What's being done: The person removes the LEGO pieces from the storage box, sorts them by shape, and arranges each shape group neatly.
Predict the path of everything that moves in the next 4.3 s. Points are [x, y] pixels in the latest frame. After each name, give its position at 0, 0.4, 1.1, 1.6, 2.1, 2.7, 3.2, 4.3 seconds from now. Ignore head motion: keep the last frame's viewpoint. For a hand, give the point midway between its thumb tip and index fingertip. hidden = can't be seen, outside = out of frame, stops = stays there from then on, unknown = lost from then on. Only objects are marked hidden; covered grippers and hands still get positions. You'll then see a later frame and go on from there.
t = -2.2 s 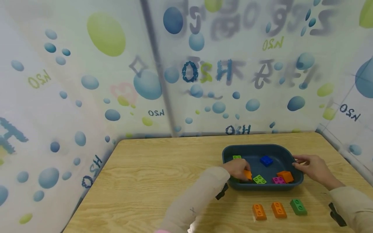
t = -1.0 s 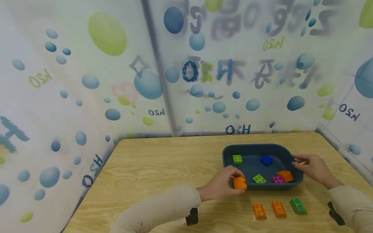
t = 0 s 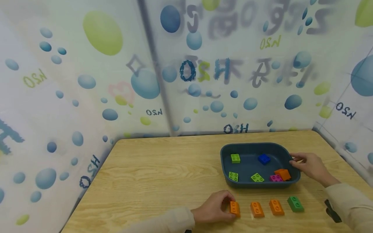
left hand: [233, 209] [235, 210] [234, 210] [236, 210] [241, 199] [272, 165] [273, 155] [270, 154]

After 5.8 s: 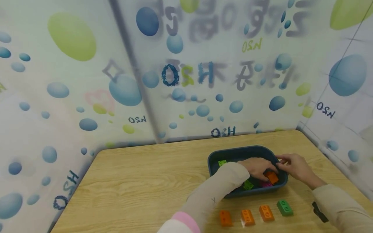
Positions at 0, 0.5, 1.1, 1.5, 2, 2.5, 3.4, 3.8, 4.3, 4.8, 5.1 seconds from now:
orange curved LEGO brick: [272, 177] [267, 176] [260, 170] [261, 167] [251, 167] [228, 182] [207, 212] [205, 213] [204, 217] stops
left hand: [271, 178] [265, 179] [260, 173] [260, 171] [252, 171] [228, 185] [205, 212] [203, 214] [201, 218] stops

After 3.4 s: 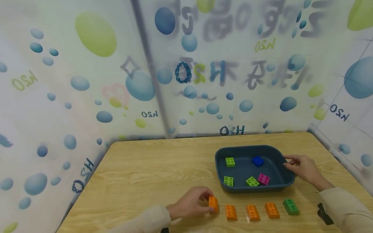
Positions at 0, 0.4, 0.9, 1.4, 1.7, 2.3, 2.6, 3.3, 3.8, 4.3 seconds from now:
left hand: [212, 204] [210, 206] [208, 210] [208, 211] [208, 211] [209, 207] [214, 195] [253, 174] [262, 157] [261, 157]

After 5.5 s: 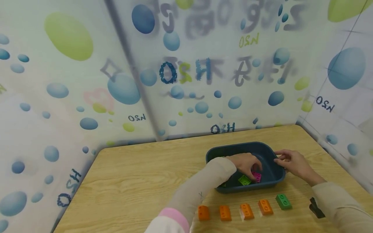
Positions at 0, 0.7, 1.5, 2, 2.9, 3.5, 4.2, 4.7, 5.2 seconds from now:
magenta LEGO brick: [256, 177] [255, 165] [254, 181] [270, 214] [295, 231] [296, 230] [298, 230] stops
left hand: [256, 177] [255, 169] [253, 183] [271, 217] outside outside [296, 232] stops

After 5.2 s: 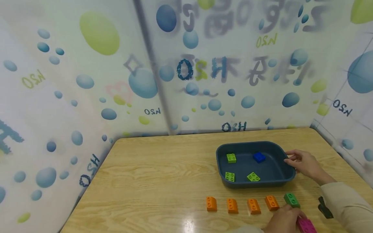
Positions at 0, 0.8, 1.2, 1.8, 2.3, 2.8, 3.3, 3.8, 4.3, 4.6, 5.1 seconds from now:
lime green LEGO brick: [254, 177] [254, 177] [254, 177] [254, 177] [254, 177] [254, 177] [254, 177] [254, 176] [252, 175] [251, 170] [247, 173]
left hand: [304, 229] [301, 231] [302, 229] [301, 228] [288, 215] [261, 177] [253, 175] [253, 178] [251, 176] [251, 172] [247, 174]

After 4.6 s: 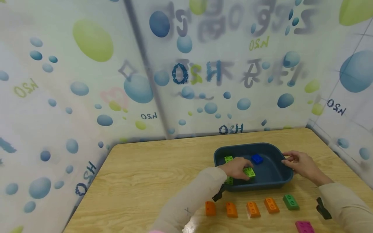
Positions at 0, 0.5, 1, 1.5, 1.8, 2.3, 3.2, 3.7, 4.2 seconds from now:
lime green LEGO brick: [249, 172] [245, 175] [254, 182] [277, 209] [286, 221] [286, 225] [286, 232] stops
left hand: [249, 174] [245, 176] [254, 183] [277, 210] [285, 221] outside outside stops

